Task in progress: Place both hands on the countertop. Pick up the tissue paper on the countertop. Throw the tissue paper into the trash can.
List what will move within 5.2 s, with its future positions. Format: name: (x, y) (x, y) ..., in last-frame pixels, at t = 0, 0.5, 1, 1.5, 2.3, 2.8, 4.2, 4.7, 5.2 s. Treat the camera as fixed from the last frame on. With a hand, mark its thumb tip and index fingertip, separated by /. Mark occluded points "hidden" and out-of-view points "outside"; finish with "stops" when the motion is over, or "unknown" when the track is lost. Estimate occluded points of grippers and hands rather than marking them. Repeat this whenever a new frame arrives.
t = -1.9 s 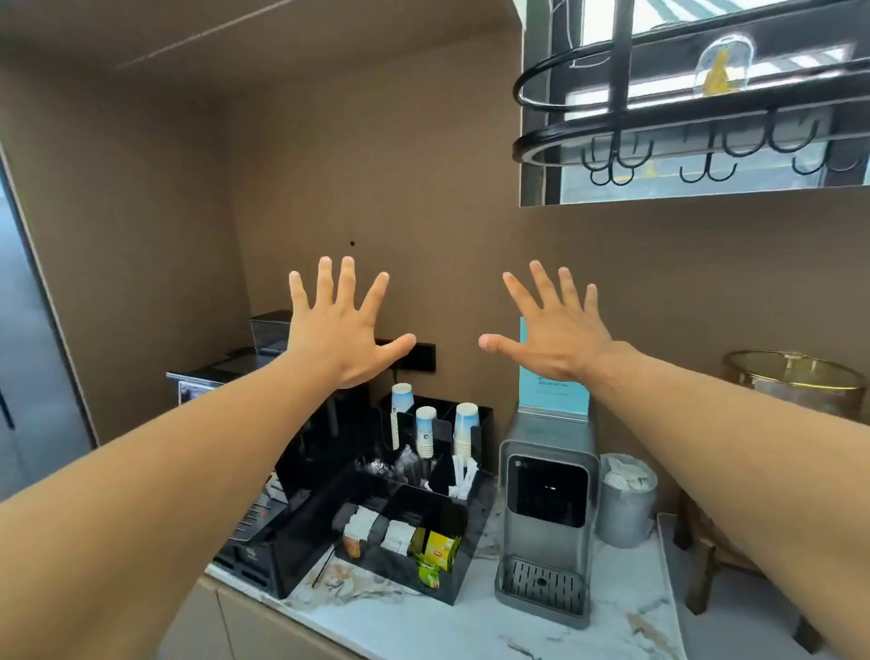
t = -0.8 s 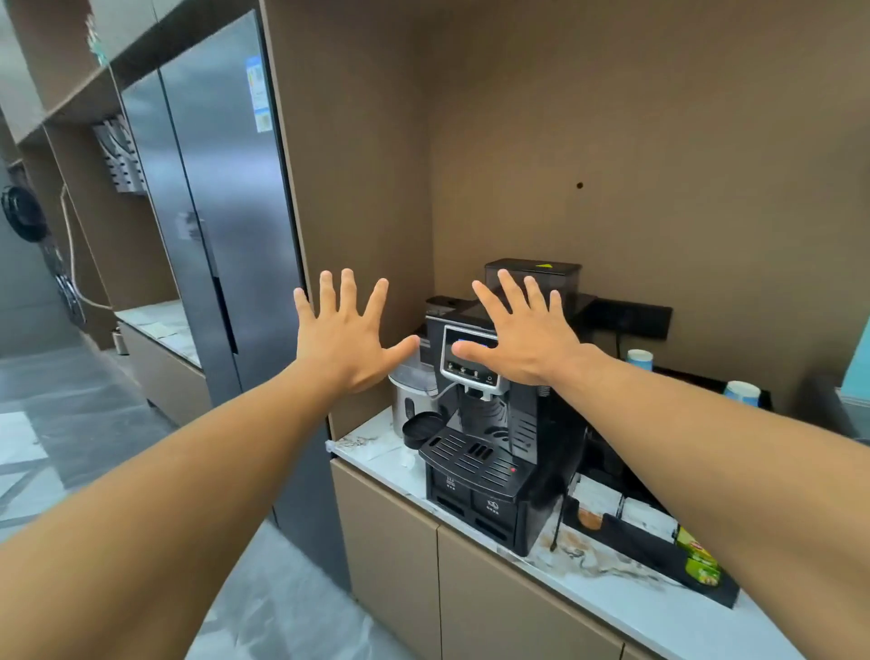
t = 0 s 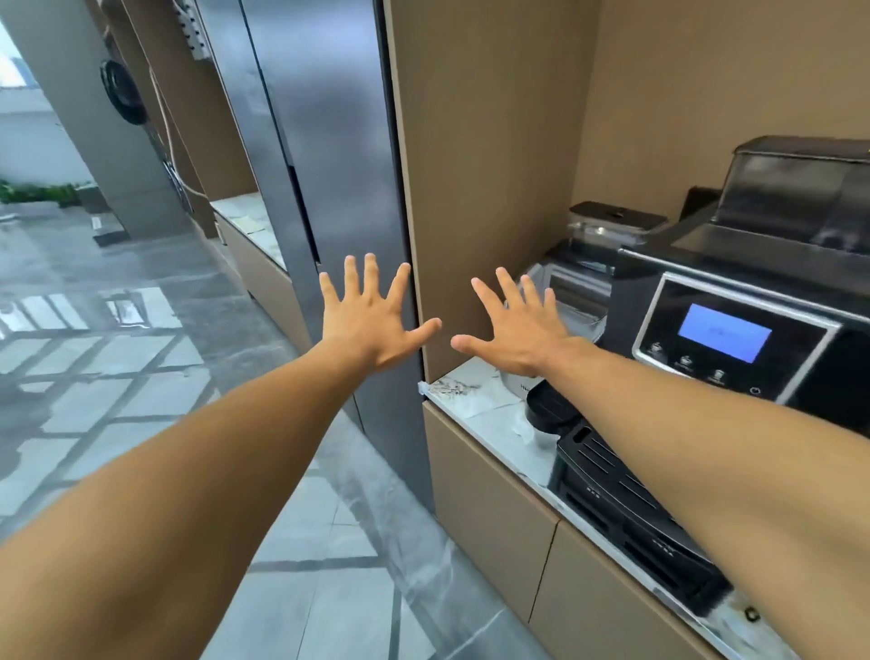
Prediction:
small white tissue piece: (472, 403) (472, 403) hidden hidden (477, 407) (469, 418) outside outside outside
small crumpled white tissue: (531, 434) (531, 434) hidden hidden (510, 430) (508, 449) outside outside outside
left hand: (439, 316)/(403, 260) (445, 339)/(426, 303) (457, 390)/(459, 361) (463, 398)/(497, 391) (461, 399)/(478, 404) (458, 409)/(473, 413) outside outside outside
right hand: (454, 337)/(477, 278) (451, 348)/(477, 314) (473, 398)/(499, 380) (524, 443)/(537, 410) (518, 441)/(520, 430) (521, 448)/(521, 445) outside unknown

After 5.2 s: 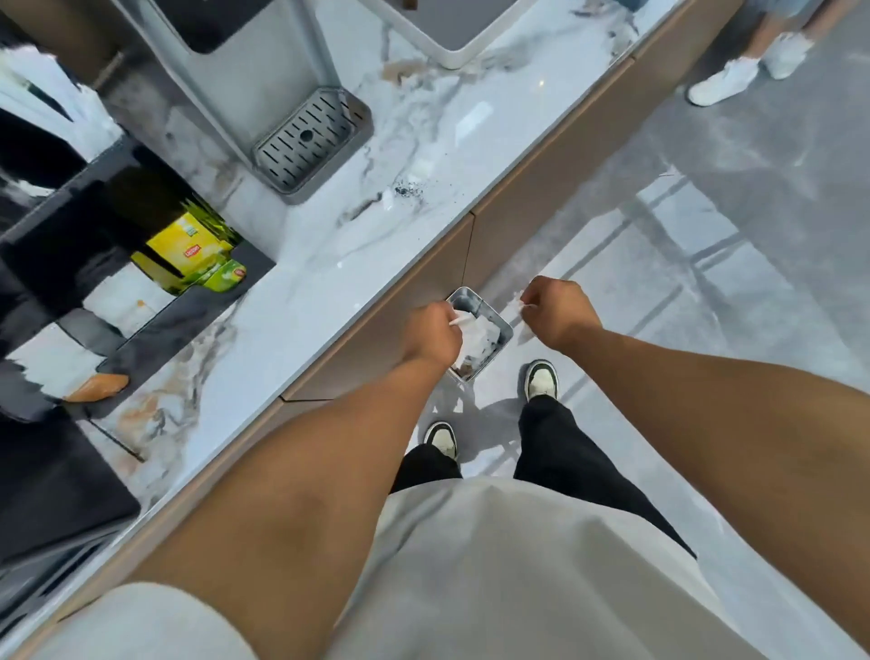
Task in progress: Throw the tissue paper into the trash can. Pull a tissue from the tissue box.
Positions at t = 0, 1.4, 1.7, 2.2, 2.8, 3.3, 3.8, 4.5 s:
small crumpled white tissue: (515, 308) (483, 327) (481, 332) (479, 332) hidden hidden hidden hidden
left hand: (450, 328)/(458, 327) (450, 348)/(454, 345) (454, 346)/(457, 344) (458, 339)/(447, 340) (447, 330)/(425, 337) (434, 309)/(399, 318) (403, 270)/(355, 278) (453, 75)/(384, 78)
right hand: (535, 305)/(527, 302) (477, 318)/(477, 317) (476, 320)/(476, 319) (472, 322)/(474, 313) (457, 327)/(458, 299) (444, 296)/(447, 270) (438, 245)/(445, 219) (499, 69)/(502, 34)

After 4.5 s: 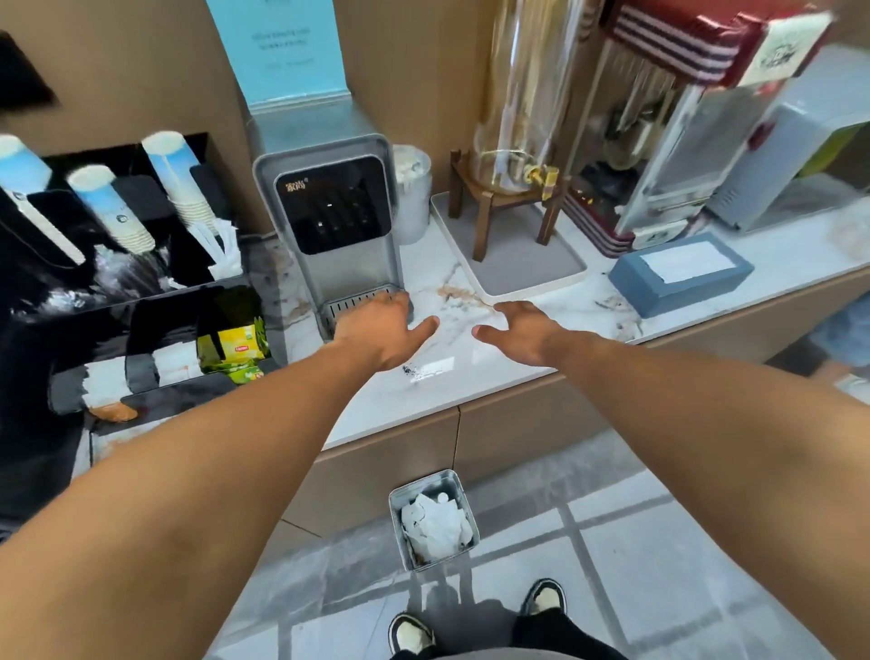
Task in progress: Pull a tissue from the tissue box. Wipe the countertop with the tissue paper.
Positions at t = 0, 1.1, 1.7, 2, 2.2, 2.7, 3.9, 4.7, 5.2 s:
white rectangular tissue sheet: (687, 261) (687, 261) (687, 261) (676, 265) (675, 265) (674, 257) (553, 319) (372, 356) (374, 350)
left hand: (434, 319)/(401, 303) (698, 268)/(666, 256) (676, 266)/(658, 249) (667, 264)/(652, 253) (662, 259)/(650, 253) (651, 243)/(646, 249) (519, 318)/(512, 323) (327, 358)/(339, 353) (330, 358)/(344, 348)
right hand: (475, 325)/(498, 304) (732, 272)/(740, 257) (716, 258)/(707, 240) (710, 262)/(696, 245) (712, 256)/(699, 248) (712, 242)/(701, 247) (584, 300)/(566, 298) (410, 335)/(384, 334) (407, 331)/(388, 333)

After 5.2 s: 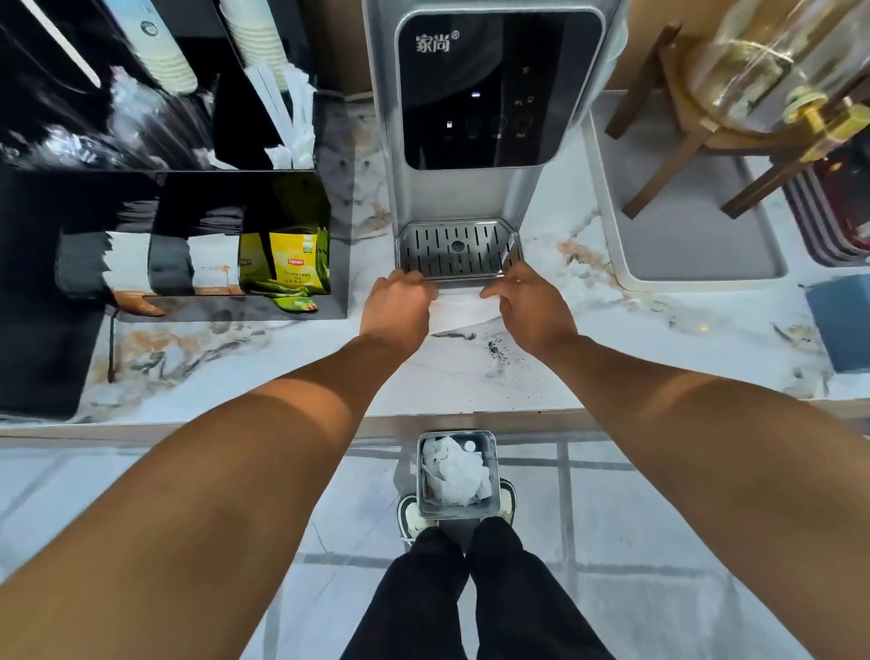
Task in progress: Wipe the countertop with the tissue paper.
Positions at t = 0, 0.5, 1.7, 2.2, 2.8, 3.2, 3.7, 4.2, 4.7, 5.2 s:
white rectangular tissue sheet: (462, 309) (462, 304) (486, 333) (474, 309) (460, 315) (468, 354) (517, 317) (566, 334) (513, 377) (512, 310)
left hand: (406, 307)/(426, 296) (403, 317)/(427, 300) (436, 341)/(454, 330) (443, 317)/(458, 313) (413, 329)/(405, 303) (410, 334)/(405, 306) (411, 332)/(405, 304) (410, 334)/(403, 304) (413, 334)/(404, 303) (419, 332)/(408, 307)
right hand: (514, 300)/(487, 293) (505, 304)/(484, 294) (532, 314)/(508, 309) (469, 307)/(486, 297) (490, 310)/(483, 302) (493, 341)/(483, 337) (542, 325)/(531, 313) (591, 336)/(583, 322) (543, 385)/(532, 392) (539, 304)/(526, 290)

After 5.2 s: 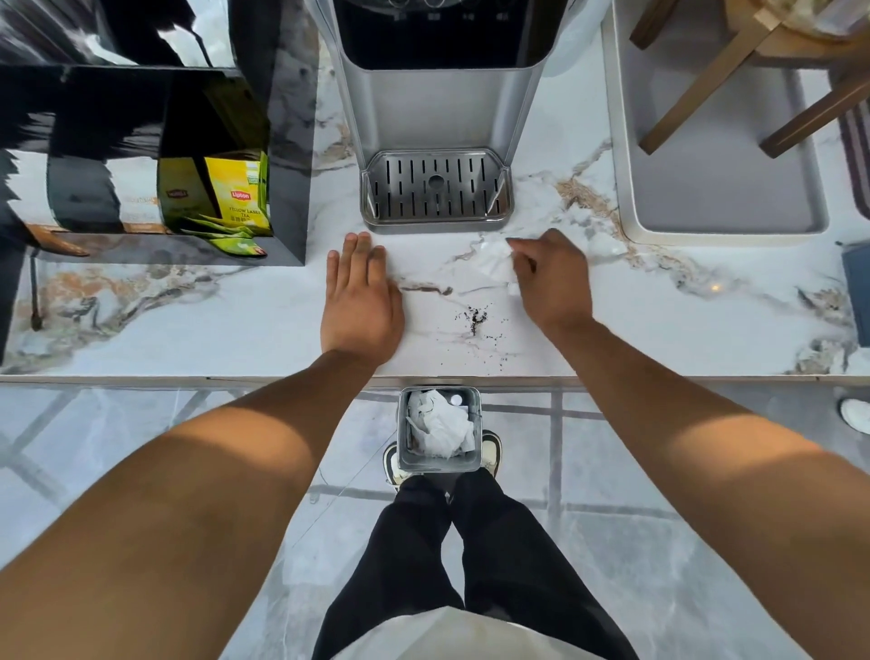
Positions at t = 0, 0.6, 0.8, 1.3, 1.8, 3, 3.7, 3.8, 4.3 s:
white rectangular tissue sheet: (495, 261) (498, 289) (505, 320) (463, 366) (465, 294) (428, 336) (495, 329) (464, 372) (492, 263)
right hand: (526, 255)/(513, 238) (530, 289)/(519, 269) (534, 320)/(529, 299) (500, 357)/(491, 337) (496, 281)/(482, 267) (457, 327)/(437, 313) (521, 342)/(513, 315) (493, 376)/(483, 349) (523, 258)/(510, 237)

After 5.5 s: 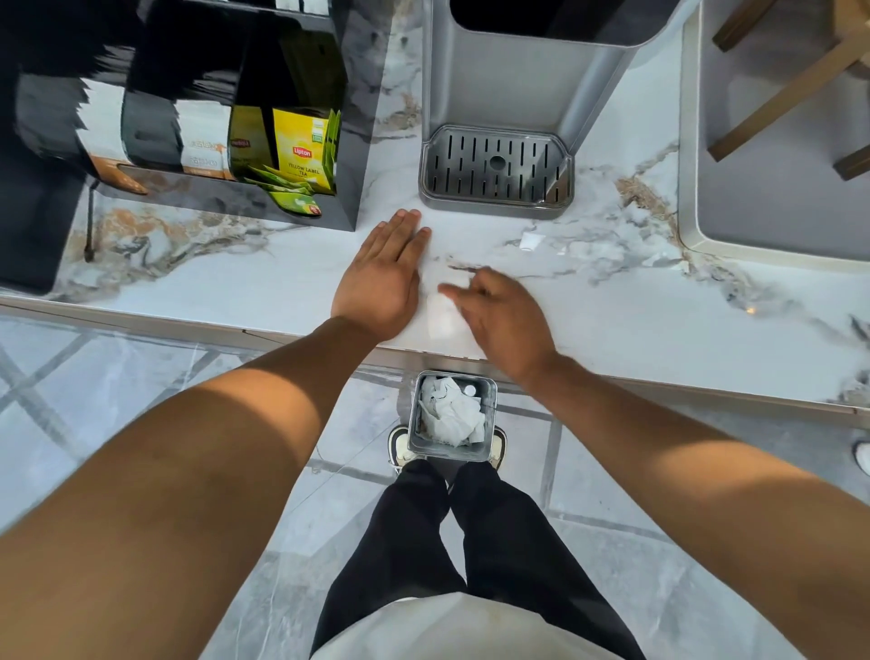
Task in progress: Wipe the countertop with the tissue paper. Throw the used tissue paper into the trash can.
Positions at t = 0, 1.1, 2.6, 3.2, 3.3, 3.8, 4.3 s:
white rectangular tissue sheet: (446, 316) (466, 344) (473, 360) (490, 450) (492, 461) (459, 445) (457, 440)
left hand: (409, 268)/(419, 231) (411, 268)/(419, 229) (429, 348)/(436, 344) (430, 438)/(432, 460) (433, 444)/(436, 464) (410, 429)/(411, 435) (423, 428)/(424, 437)
right hand: (464, 312)/(446, 294) (492, 337)/(479, 320) (510, 361)/(498, 362) (541, 433)/(553, 464) (542, 443)/(559, 475) (507, 429)/(503, 434) (493, 436)/(491, 436)

